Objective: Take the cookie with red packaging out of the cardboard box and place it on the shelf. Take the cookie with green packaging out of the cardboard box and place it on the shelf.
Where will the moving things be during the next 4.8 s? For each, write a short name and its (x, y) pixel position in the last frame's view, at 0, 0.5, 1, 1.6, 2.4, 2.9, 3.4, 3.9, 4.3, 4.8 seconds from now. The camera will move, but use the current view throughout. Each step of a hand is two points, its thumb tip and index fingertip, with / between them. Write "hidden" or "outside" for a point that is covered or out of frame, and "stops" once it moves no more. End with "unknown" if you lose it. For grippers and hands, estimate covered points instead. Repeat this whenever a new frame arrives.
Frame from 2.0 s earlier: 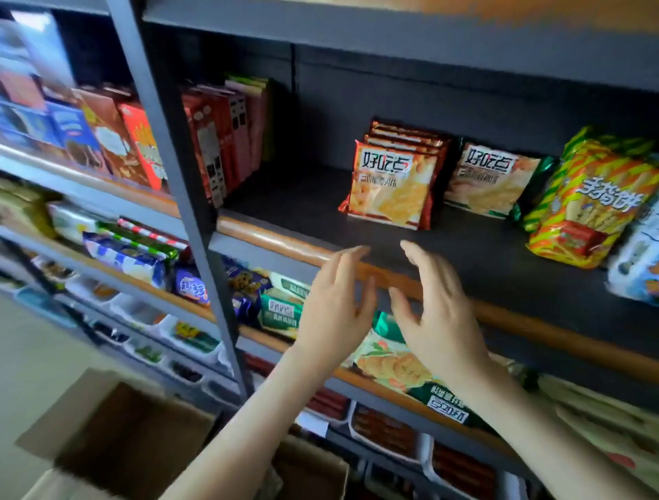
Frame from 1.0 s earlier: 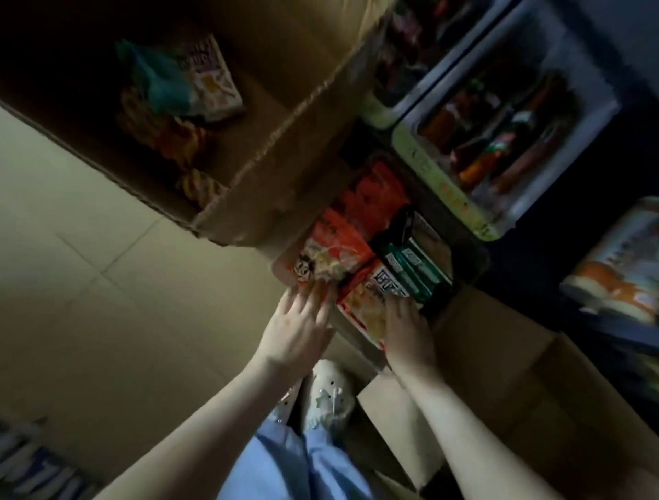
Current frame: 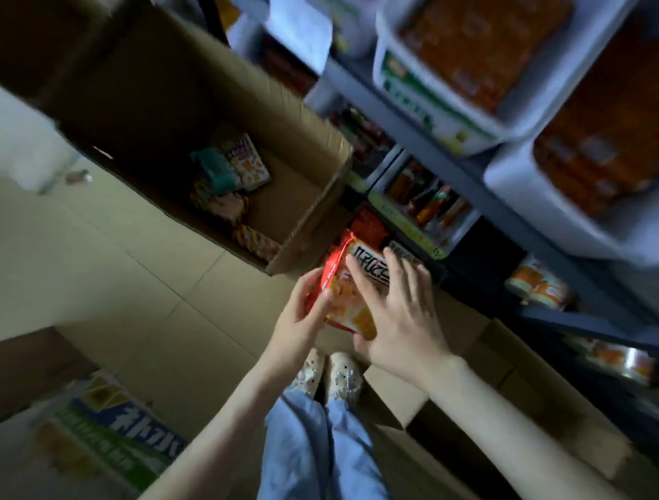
green cookie packet: (398, 267) (398, 267) (398, 267) (398, 267) (398, 267) (398, 267) (398, 267) (395, 262) (379, 277) (345, 295)

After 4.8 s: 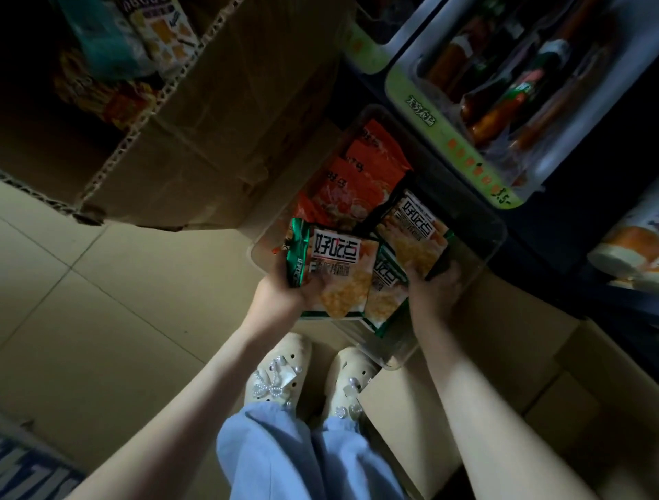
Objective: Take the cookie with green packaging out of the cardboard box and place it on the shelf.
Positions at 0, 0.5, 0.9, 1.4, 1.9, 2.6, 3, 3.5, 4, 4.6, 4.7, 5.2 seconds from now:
green cookie packet: (334, 270) (331, 275) (316, 277) (310, 277) (201, 422) hidden hidden hidden hidden hidden hidden hidden
left hand: (329, 275)/(311, 254) (328, 285)/(308, 260) (311, 286)/(295, 263) (301, 284)/(290, 263) (150, 419)/(138, 344) unknown
right hand: (408, 264)/(450, 260) (376, 256)/(380, 260) (372, 254)/(437, 248) (389, 270)/(407, 218) unknown

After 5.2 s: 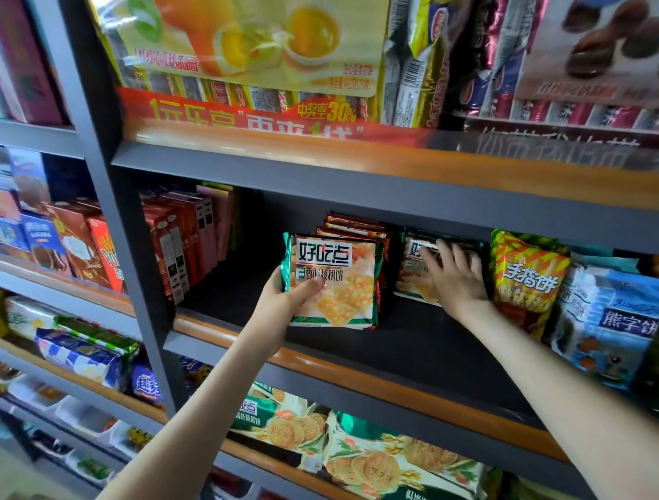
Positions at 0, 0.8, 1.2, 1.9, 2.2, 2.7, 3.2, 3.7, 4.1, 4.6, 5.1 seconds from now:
green cookie packet: (333, 280) (426, 289) (430, 283) stops
green cookie packet: outside outside outside outside outside outside outside outside outside outside (497, 362)
left hand: (322, 281)/(311, 267) (394, 270)/(366, 241) (346, 347)/(315, 265) outside outside outside outside outside outside outside (406, 371)/(388, 319)
right hand: (450, 287)/(426, 242) (426, 319)/(424, 255) (444, 293)/(417, 246) outside outside outside outside outside outside outside (519, 397)/(519, 340)

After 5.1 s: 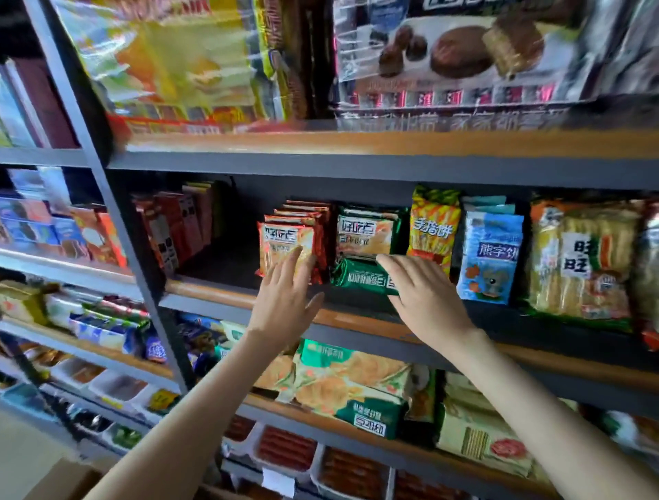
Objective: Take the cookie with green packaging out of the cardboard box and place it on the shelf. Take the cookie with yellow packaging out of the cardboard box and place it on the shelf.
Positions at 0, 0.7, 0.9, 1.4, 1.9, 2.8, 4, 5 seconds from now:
green cookie packet: (368, 275) (358, 250) (357, 249) (358, 243) stops
left hand: (318, 294)/(305, 260) (303, 276)/(300, 225) (301, 271)/(303, 224) (291, 340)/(296, 323) outside outside outside outside
right hand: (395, 303)/(384, 260) (359, 263)/(364, 213) (356, 270)/(361, 210) (302, 341)/(296, 308) outside outside outside outside

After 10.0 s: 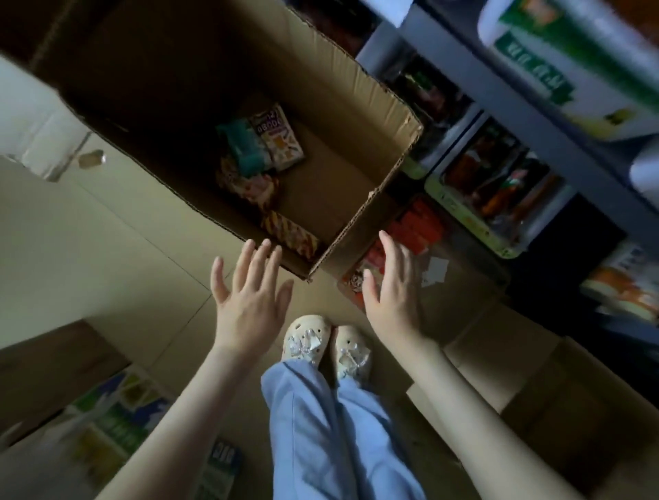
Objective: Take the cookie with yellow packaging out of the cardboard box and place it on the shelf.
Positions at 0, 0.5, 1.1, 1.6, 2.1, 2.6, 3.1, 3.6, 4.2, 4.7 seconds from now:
yellow red-striped cookie bag: (291, 235) (291, 235) (291, 235) (293, 235) (98, 94) hidden hidden hidden hidden hidden
left hand: (289, 280)/(272, 252) (143, 143)/(141, 131) (115, 175)/(133, 160) (105, 201)/(123, 195) (96, 186)/(107, 160) unknown
right hand: (369, 268)/(378, 234) (270, 193)/(241, 117) (264, 224)/(236, 205) (278, 245)/(251, 225) (118, 131)/(38, 34) unknown

